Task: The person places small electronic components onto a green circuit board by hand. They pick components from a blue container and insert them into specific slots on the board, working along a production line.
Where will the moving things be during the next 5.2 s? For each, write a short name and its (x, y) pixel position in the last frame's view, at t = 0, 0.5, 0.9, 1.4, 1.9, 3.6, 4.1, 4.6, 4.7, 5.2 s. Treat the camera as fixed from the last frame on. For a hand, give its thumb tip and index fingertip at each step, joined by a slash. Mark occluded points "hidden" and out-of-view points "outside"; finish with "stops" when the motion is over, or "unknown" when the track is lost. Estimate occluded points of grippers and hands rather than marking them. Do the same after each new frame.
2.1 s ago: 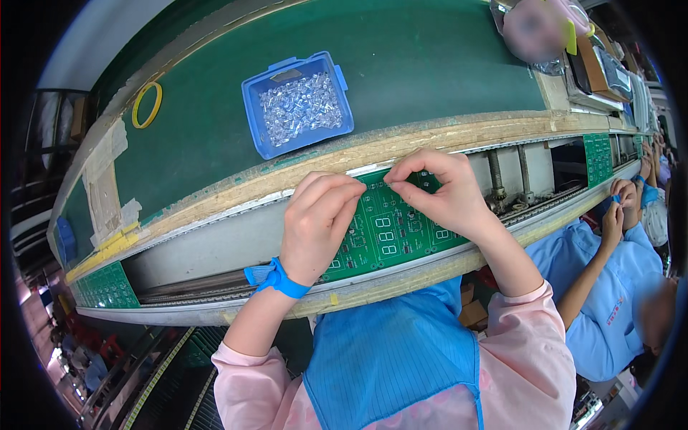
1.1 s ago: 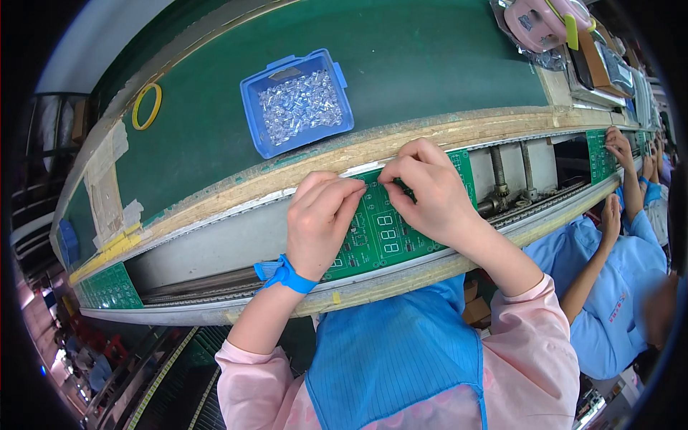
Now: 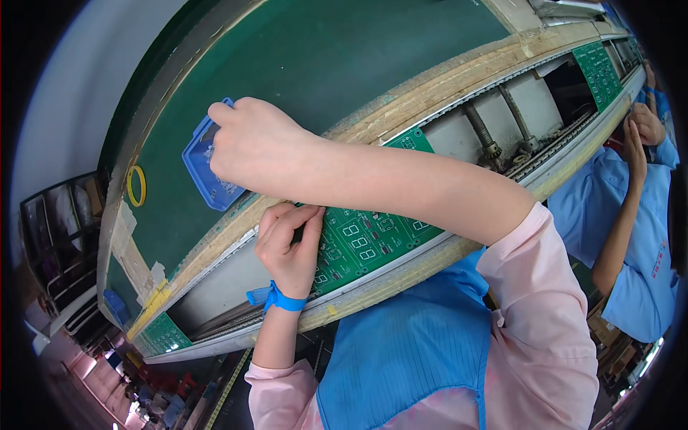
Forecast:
left hand: (319, 212)/(312, 207) (318, 213)/(313, 209) (320, 211)/(316, 204) (337, 203)/(334, 183) (240, 187)/(234, 183) (297, 217)/(289, 208) (311, 219)/(308, 210) (313, 219)/(310, 209) (312, 217)/(308, 210) (325, 229)/(318, 224)
right hand: (247, 166)/(249, 161) (247, 167)/(250, 163) (249, 169)/(250, 163) (249, 166)/(252, 162) (259, 152)/(257, 146) (352, 186)/(303, 171) (351, 185)/(305, 170) (344, 193)/(298, 177) (339, 200)/(298, 181) (342, 215)/(330, 212)

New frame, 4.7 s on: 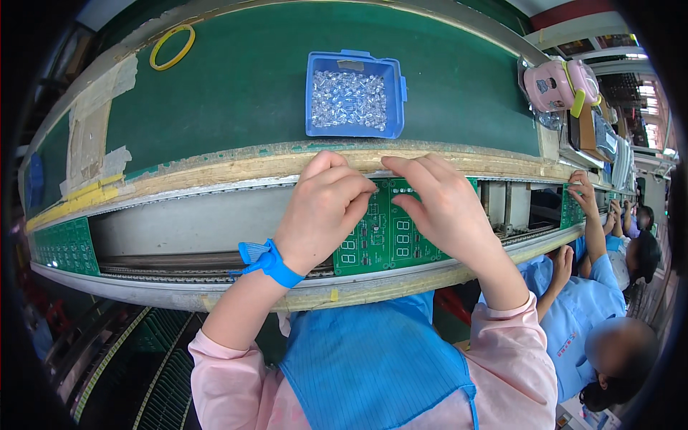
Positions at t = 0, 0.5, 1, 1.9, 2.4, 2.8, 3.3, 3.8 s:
small clear LED: hidden (387, 206) (410, 207) (399, 195) (398, 195) (396, 194) (410, 194) hidden
left hand: (365, 198)/(370, 189) (376, 213)/(376, 206) (352, 192)/(354, 186) (355, 197)/(356, 191) (355, 199)/(357, 192) (347, 209)/(346, 205) (366, 211)/(366, 204) (354, 198)/(365, 192)
right hand: (404, 196)/(390, 162) (396, 210)/(393, 202) (413, 209)/(420, 186) (404, 201)/(425, 184) (406, 202)/(425, 183) (408, 205)/(416, 182) (422, 202)/(423, 181) (417, 206)/(421, 187)

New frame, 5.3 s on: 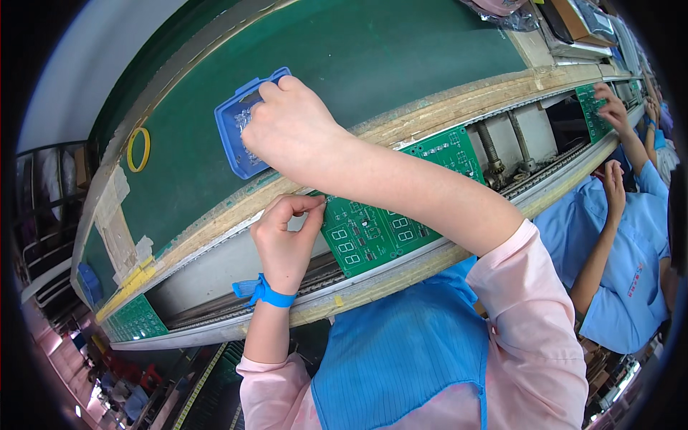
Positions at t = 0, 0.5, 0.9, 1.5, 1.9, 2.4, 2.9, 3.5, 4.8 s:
small clear LED: hidden hidden (273, 144) (344, 212) (352, 199) (344, 193) (341, 194) stops
left hand: (317, 207)/(314, 204) (325, 207)/(322, 199) (251, 152)/(248, 140) (268, 134)/(269, 128) (272, 128)/(266, 121) (271, 146)/(262, 136) (311, 220)/(317, 202) (324, 226)/(335, 211) (330, 228)/(337, 216)
right hand: (277, 144)/(278, 140) (276, 140)/(275, 139) (296, 144)/(298, 140) (364, 210)/(352, 204) (369, 197)/(364, 190) (364, 187)/(359, 180) (364, 186)/(350, 151) (362, 184)/(324, 154) (363, 185)/(360, 173)

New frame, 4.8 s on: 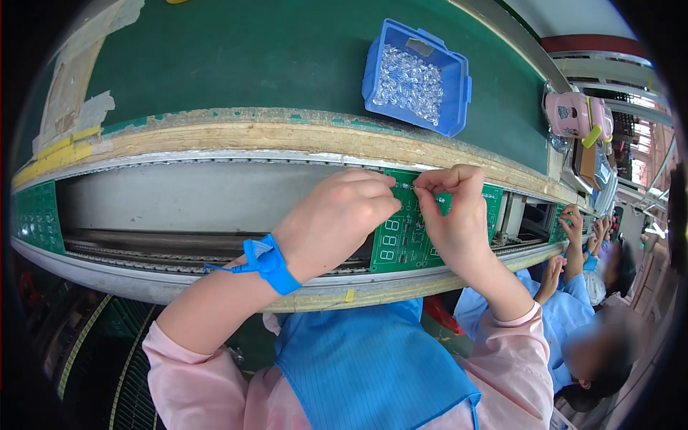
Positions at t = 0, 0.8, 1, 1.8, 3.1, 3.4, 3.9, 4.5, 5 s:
left hand: (374, 212)/(392, 204) (377, 222)/(390, 206) (377, 221)/(390, 206) (376, 199)/(400, 191) (352, 183)/(363, 181) (355, 185)/(367, 183) (367, 182)/(378, 178) (368, 183)/(378, 179) (387, 192)/(404, 187)
right hand: (422, 188)/(443, 179) (430, 186)/(449, 181) (430, 186)/(446, 181) (458, 161)/(466, 135) (439, 79)/(439, 71) (446, 170)/(454, 165) (366, 298)/(367, 290) (362, 296)/(364, 289) (389, 283)/(395, 279)

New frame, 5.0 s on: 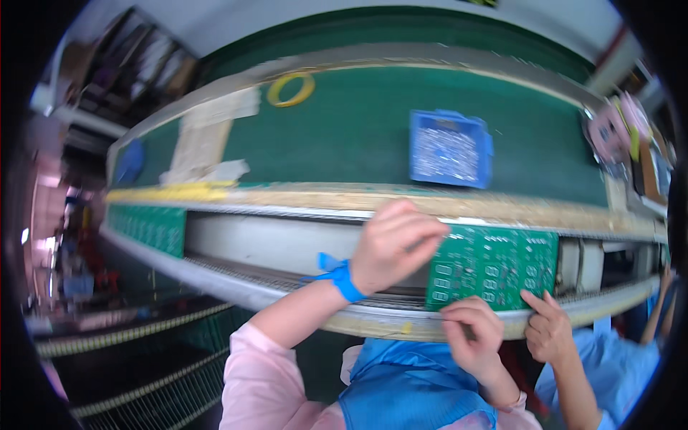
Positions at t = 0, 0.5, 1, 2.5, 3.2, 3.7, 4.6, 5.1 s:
green circuit board: (163, 230) (163, 230) (172, 233) (431, 274) stops
left hand: (436, 241)/(443, 234) (409, 333)/(424, 324) (229, 213)/(209, 208) (466, 259)/(477, 237) (453, 251)/(459, 245) stops
right hand: (442, 321)/(446, 317) (436, 312)/(430, 305) (433, 318)/(429, 316) (472, 247)/(469, 244) (488, 247)/(483, 237) (487, 250)/(488, 239) (486, 243)/(485, 235) (487, 252)/(486, 241)

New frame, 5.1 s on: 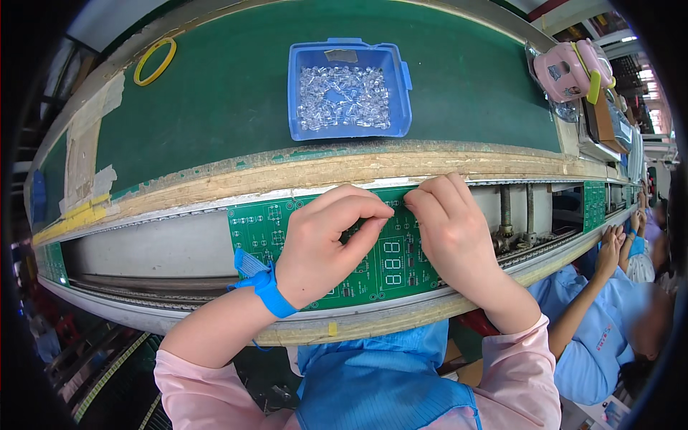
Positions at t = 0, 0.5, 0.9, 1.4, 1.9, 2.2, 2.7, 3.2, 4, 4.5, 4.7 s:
small clear LED: (391, 215) (382, 210) (368, 211) (360, 209) (363, 206) (364, 205) (360, 207) (367, 208) (402, 201) stops
small clear LED: hidden hidden hidden hidden (401, 131) (406, 181) (401, 196) (401, 195) (424, 197) stops
left hand: (378, 220)/(384, 212) (375, 217)/(377, 205) (367, 217)/(366, 205) (363, 216)/(364, 203) (364, 211)/(373, 203) (370, 209)/(375, 195) (362, 210)/(370, 200) (369, 211)/(382, 200) (372, 168)/(373, 98) (308, 114)/(305, 109) (306, 124)/(302, 122)
right hand: (420, 217)/(417, 204) (435, 173)/(431, 162) (371, 119)/(374, 117) (361, 103)/(359, 96) (415, 144)/(409, 135) (419, 188)/(411, 184) (420, 207)/(419, 203) (418, 208)/(418, 201) (434, 198)/(422, 189) (436, 197)/(427, 193) (432, 201)/(425, 187)

